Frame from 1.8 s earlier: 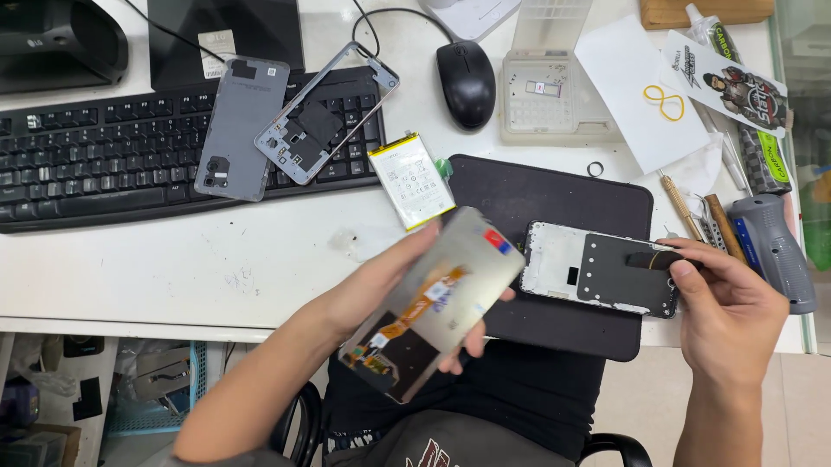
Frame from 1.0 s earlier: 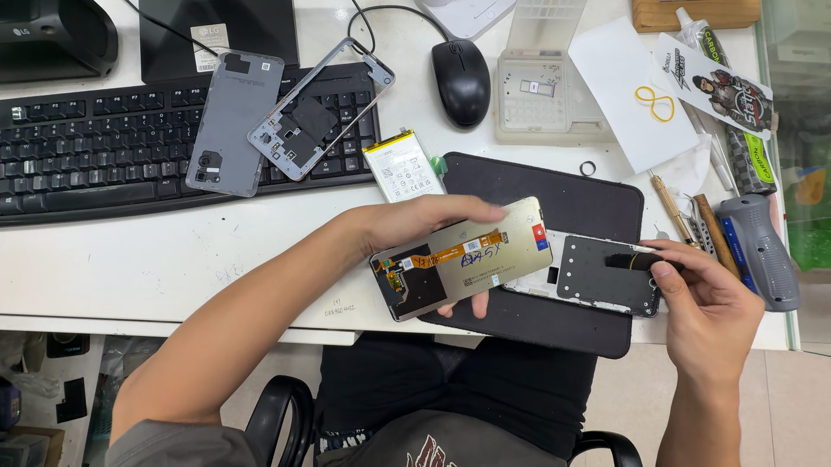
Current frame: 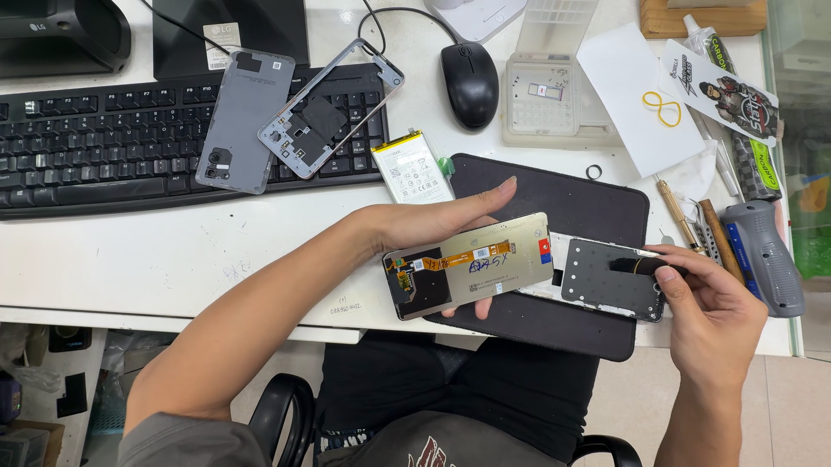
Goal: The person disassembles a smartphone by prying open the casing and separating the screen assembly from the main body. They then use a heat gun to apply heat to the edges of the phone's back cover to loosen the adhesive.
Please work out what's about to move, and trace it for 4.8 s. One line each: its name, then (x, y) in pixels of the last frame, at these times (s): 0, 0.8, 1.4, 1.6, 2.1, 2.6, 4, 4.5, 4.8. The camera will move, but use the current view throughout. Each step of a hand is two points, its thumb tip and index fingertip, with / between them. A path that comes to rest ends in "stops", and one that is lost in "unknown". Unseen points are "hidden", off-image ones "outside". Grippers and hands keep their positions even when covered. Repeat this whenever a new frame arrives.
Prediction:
phone display panel with orange flex cable: (467, 265) (467, 271) (475, 297) (472, 300) (480, 277) (474, 265) hidden hidden hidden
black and silver phone chassis: (595, 276) (594, 277) (596, 281) (596, 278) (593, 277) (591, 278) (547, 271) stops
metal pry blade with black taped handle: (632, 265) (633, 267) (633, 269) (632, 268) (635, 266) (635, 268) (605, 265) (661, 264) (650, 270)
left hand: (510, 187)/(514, 278) (504, 189)/(511, 283) (494, 213)/(514, 302) (490, 208)/(514, 308) (485, 179)/(529, 263) (486, 185)/(514, 253) unknown
right hand: (660, 269)/(663, 259) (660, 272)/(662, 255) (658, 274)/(660, 259) (659, 273)/(662, 257) (660, 269)/(663, 261) (663, 271)/(665, 261) (634, 269)/(629, 257) (684, 272)/(689, 256) (705, 278)/(712, 270)

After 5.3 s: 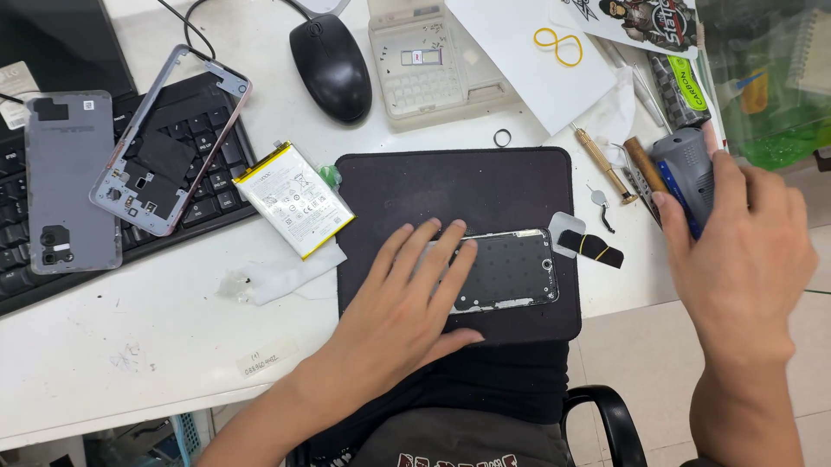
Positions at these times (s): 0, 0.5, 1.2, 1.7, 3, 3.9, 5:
black and silver phone chassis: (491, 272) (478, 275) (484, 291) (487, 299) (495, 304) (507, 298) (506, 298)
grey electric rotary tool with metal rod: (688, 179) (776, 202) (606, 321) (580, 358) (611, 342) (591, 326) (590, 327)
left hand: (473, 335)/(463, 245) (468, 330)/(444, 255) (532, 356)/(456, 289) (495, 334)/(492, 292) (455, 345)/(477, 308) (492, 334)/(503, 294) (491, 331)/(503, 294)
right hand: (669, 202)/(726, 174) (740, 218)/(757, 210) (594, 331)/(600, 285) (575, 379)/(568, 319) (599, 351)/(609, 304) (570, 340)/(582, 274) (568, 341)/(582, 275)

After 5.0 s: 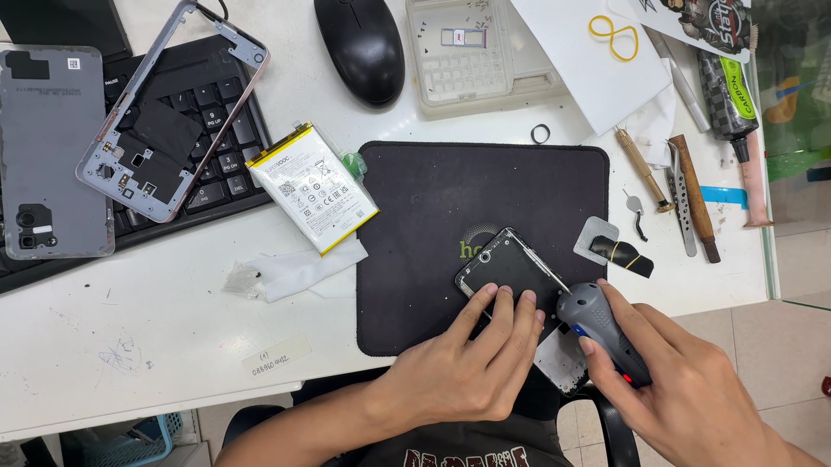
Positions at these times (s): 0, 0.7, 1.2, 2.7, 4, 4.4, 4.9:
grey electric rotary tool with metal rod: (602, 332) (601, 333) (599, 334) (599, 334) (596, 339) stops
right hand: (585, 350)/(604, 281) (584, 349)/(604, 282) (583, 351)/(601, 281) (583, 350)/(601, 281) (578, 357)/(593, 285) stops

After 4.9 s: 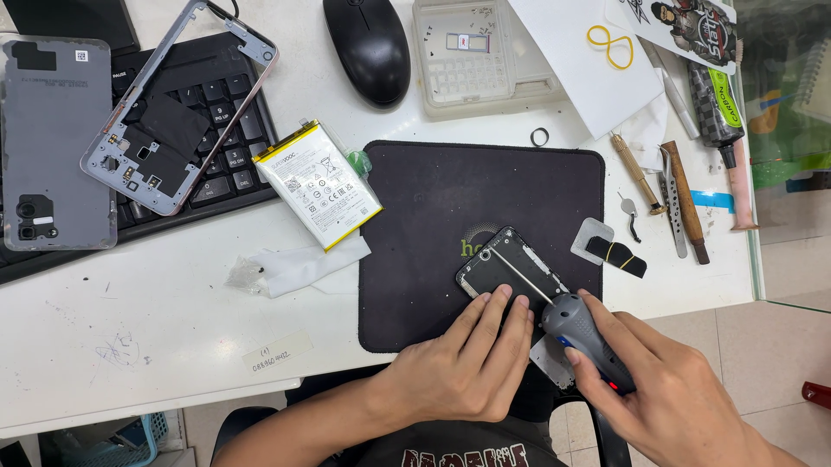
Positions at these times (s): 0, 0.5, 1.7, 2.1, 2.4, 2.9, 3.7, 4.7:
grey electric rotary tool with metal rod: (587, 341) (579, 348) (570, 352) stops
right hand: (571, 359)/(583, 288) (572, 368)/(576, 297) (565, 371)/(569, 304) stops

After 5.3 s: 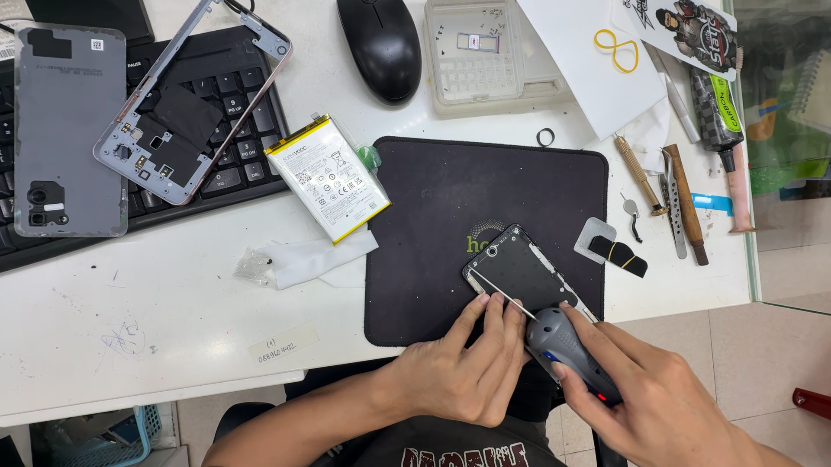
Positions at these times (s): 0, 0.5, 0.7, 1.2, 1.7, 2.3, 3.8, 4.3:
grey electric rotary tool with metal rod: (571, 354) (571, 354) (570, 355) (585, 354) (578, 385) (591, 378) (596, 280) (592, 280)
left hand: (517, 347)/(513, 307) (515, 347)/(511, 308) (512, 348)/(511, 311) (516, 359)/(516, 317) (518, 333)/(529, 330) (289, 285)/(300, 279) (520, 396)/(509, 297) (523, 397)/(512, 295)
right hand: (565, 375)/(571, 309) (565, 376)/(569, 310) (566, 375)/(570, 310) (576, 373)/(582, 308) (575, 408)/(569, 348) (587, 396)/(585, 343) (590, 307)/(587, 237) (587, 308)/(583, 237)

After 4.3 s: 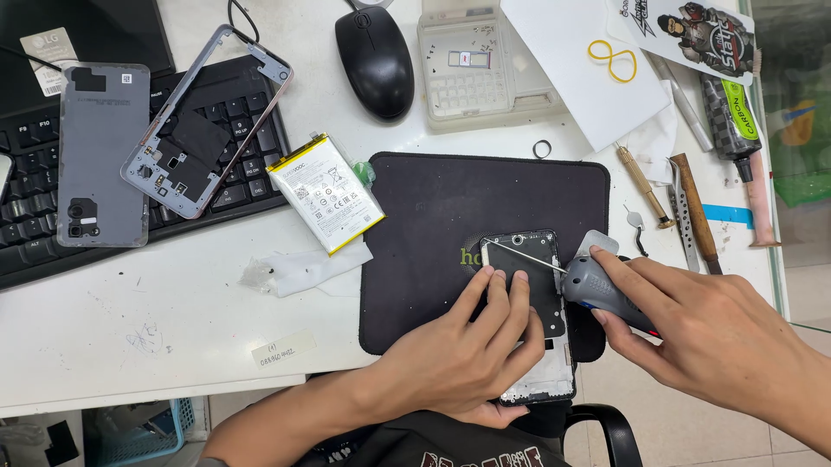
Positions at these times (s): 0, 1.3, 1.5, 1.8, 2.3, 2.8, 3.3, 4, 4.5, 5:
left hand: (529, 413)/(519, 308) (521, 409)/(513, 311) (520, 409)/(513, 311) (519, 413)/(512, 312) (506, 404)/(522, 295) (498, 416)/(509, 312) (500, 411)/(500, 314) (500, 402)/(511, 301) stops
right hand: (605, 324)/(602, 249) (603, 320)/(601, 245) (607, 319)/(601, 247) (603, 321)/(599, 248) (598, 319)/(591, 248) (596, 322)/(593, 246) (592, 318)/(590, 248) stops

